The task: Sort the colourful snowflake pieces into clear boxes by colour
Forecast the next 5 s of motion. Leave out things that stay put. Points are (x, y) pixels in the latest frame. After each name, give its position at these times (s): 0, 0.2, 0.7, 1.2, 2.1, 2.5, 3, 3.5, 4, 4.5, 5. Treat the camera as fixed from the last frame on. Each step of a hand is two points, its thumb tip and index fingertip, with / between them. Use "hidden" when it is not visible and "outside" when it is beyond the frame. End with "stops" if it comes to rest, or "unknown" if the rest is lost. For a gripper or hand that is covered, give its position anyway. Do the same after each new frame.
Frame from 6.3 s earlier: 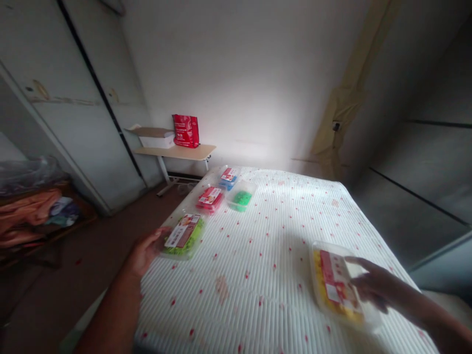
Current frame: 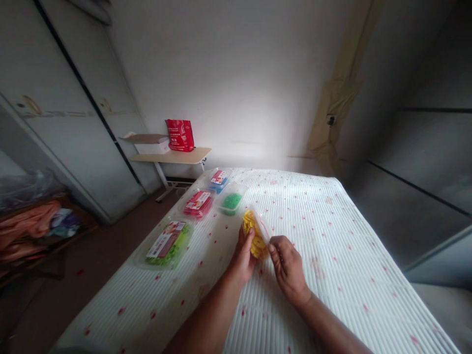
clear plastic box for yellow pieces: (253, 236) (253, 236) (257, 236) (260, 235) (269, 238) (266, 238) (251, 227) (234, 218) (243, 218) (269, 217) (346, 212)
clear lid with red label: (260, 228) (262, 228) (269, 224) (297, 221) (300, 218) (301, 216) (293, 216) (285, 226) (270, 247) (272, 251) (267, 249)
yellow snowflake pieces: (254, 236) (253, 236) (258, 236) (262, 237) (277, 246) (291, 264) (286, 263) stops
left hand: (253, 230)/(251, 221) (254, 230)/(252, 222) (250, 229)/(254, 223) (254, 230)/(252, 219) (259, 239)/(256, 220) (259, 241)/(253, 218) (240, 230)/(241, 214) (219, 224)/(232, 211) (226, 224)/(236, 212) (245, 230)/(250, 218) (249, 237)/(245, 229)
right hand: (272, 249)/(269, 251) (273, 248)/(269, 250) (285, 239)/(281, 239) (320, 225)/(312, 230) (324, 225)/(316, 229) (320, 227)/(314, 228) (309, 230)/(306, 227) (302, 244)/(295, 238) (282, 261)/(276, 254) (295, 234)/(290, 222) (365, 224)/(364, 219)

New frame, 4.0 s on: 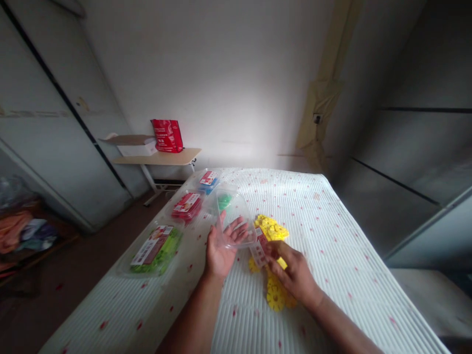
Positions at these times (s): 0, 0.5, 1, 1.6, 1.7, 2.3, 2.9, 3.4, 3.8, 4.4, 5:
clear plastic box for yellow pieces: (233, 218) (258, 215) (332, 207) (329, 207) stops
clear lid with red label: (258, 245) (260, 249) (257, 247) (259, 247) (260, 248) (264, 246) (209, 238) (204, 241) (204, 244) (202, 249) (202, 249)
clear plastic tub for green pieces: (223, 202) (223, 202) (223, 202) (223, 202) (223, 202) (223, 202) (223, 202) (223, 202) (221, 201) (237, 224) (243, 238)
plain clear lid: (224, 195) (224, 195) (224, 195) (224, 195) (224, 195) (224, 195) (224, 195) (224, 195) (221, 194) (240, 212) (252, 230)
green snowflake pieces: (223, 202) (223, 202) (223, 202) (223, 202) (223, 202) (223, 202) (223, 202) (223, 202) (221, 201) (236, 227) (240, 238)
left hand: (214, 225)/(226, 212) (234, 230)/(240, 217) (240, 236)/(236, 229) (245, 243)/(240, 231) (245, 245)/(241, 232) (243, 240)/(240, 230) (169, 242)/(176, 240) (206, 256)/(211, 256) (207, 259)/(211, 262) (219, 224)/(231, 224) (241, 234)/(238, 224)
right hand: (270, 258)/(265, 252) (283, 230)/(279, 220) (349, 217)/(348, 212) (328, 216)/(326, 214) (295, 231)/(290, 229) (274, 238)/(273, 229) (234, 240)/(231, 245) (219, 240)/(220, 240) (216, 215)/(217, 206) (258, 232)/(255, 229) (268, 256)/(267, 242)

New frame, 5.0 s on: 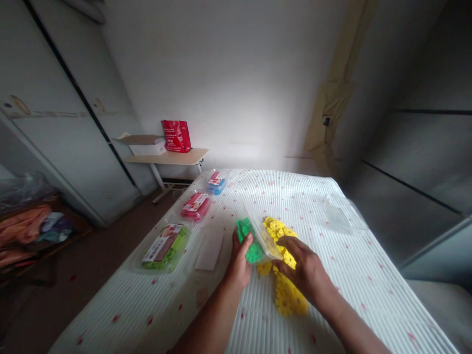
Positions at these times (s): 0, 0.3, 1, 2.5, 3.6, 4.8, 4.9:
clear plastic tub for green pieces: (251, 240) (252, 242) (257, 241) (273, 235) (256, 239) stops
plain clear lid: (260, 232) (265, 237) (287, 220) (297, 212) (281, 219) (271, 226) (270, 226)
green snowflake pieces: (249, 240) (250, 242) (257, 241) (297, 271) (275, 260) stops
left hand: (251, 236)/(246, 226) (250, 236)/(251, 228) (250, 233)/(253, 228) (270, 233)/(259, 210) (239, 228)/(253, 222) (238, 230)/(248, 222) (237, 229)/(248, 221)
right hand: (278, 259)/(276, 246) (282, 261)/(273, 253) (309, 237)/(308, 238) (313, 235)/(314, 242) (292, 244)/(294, 246) (277, 272)/(264, 262) (275, 275)/(264, 265)

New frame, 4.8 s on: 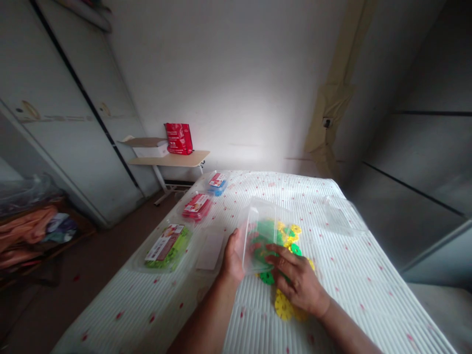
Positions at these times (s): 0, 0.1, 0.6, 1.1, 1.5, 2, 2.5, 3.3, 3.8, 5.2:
yellow snowflake pieces: (285, 300) (285, 300) (285, 300) (285, 300) (285, 300) (285, 300) (285, 300) (285, 300) (286, 289) (276, 272)
clear plastic tub for green pieces: (259, 239) (258, 239) (262, 244) (305, 208) (302, 210) (305, 211) (309, 202) (309, 210) (304, 209) (304, 209)
plain clear lid: (270, 226) (269, 226) (246, 216) (213, 247) (211, 247) (212, 248) (211, 244) (208, 248) stops
green snowflake pieces: (273, 258) (273, 258) (273, 258) (273, 258) (273, 258) (273, 258) (273, 258) (273, 258) (275, 259) (263, 279)
left hand: (238, 229)/(248, 222) (237, 229)/(248, 221) (231, 224)/(240, 217) (205, 227)/(202, 211) (201, 235)/(208, 220) (216, 240)/(215, 229) (227, 258)/(220, 234) (226, 259)/(219, 236) (259, 240)/(259, 225) (175, 259)/(160, 237)
right hand: (276, 271)/(263, 261) (273, 273)/(263, 264) (282, 261)/(272, 253) (320, 225)/(316, 224) (315, 230)/(312, 228) (316, 232)/(313, 229) (317, 218)/(313, 219) (322, 225)/(317, 216) (284, 233)/(283, 225) (292, 240)/(287, 236)

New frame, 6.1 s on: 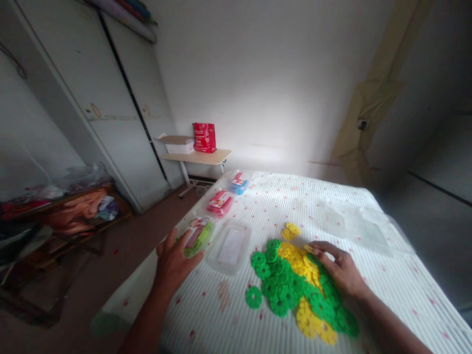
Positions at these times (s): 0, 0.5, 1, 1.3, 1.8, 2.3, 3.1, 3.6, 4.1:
clear box of lime pieces: (195, 238) (193, 240) (239, 243) (282, 246) (292, 247) (291, 251) (282, 248) (279, 248) (278, 245)
clear lid with brown and white label: (193, 232) (191, 233) (236, 234) (280, 236) (293, 237) (291, 239) (282, 239) (283, 240) (311, 240)
left hand: (197, 250)/(189, 232) (192, 252)/(186, 235) (234, 263)/(230, 234) (277, 267)/(272, 235) (303, 275)/(290, 235) (266, 227)/(270, 221) (264, 230)/(286, 232) (263, 232)/(279, 232) (264, 235)/(270, 233)
right hand: (316, 251)/(310, 249) (315, 252)/(310, 250) (313, 250)/(308, 246) (310, 241)/(309, 227) (307, 237)/(319, 220) (312, 239)/(315, 216) (299, 246)/(306, 226) (304, 247)/(303, 236) (337, 237)/(337, 230)

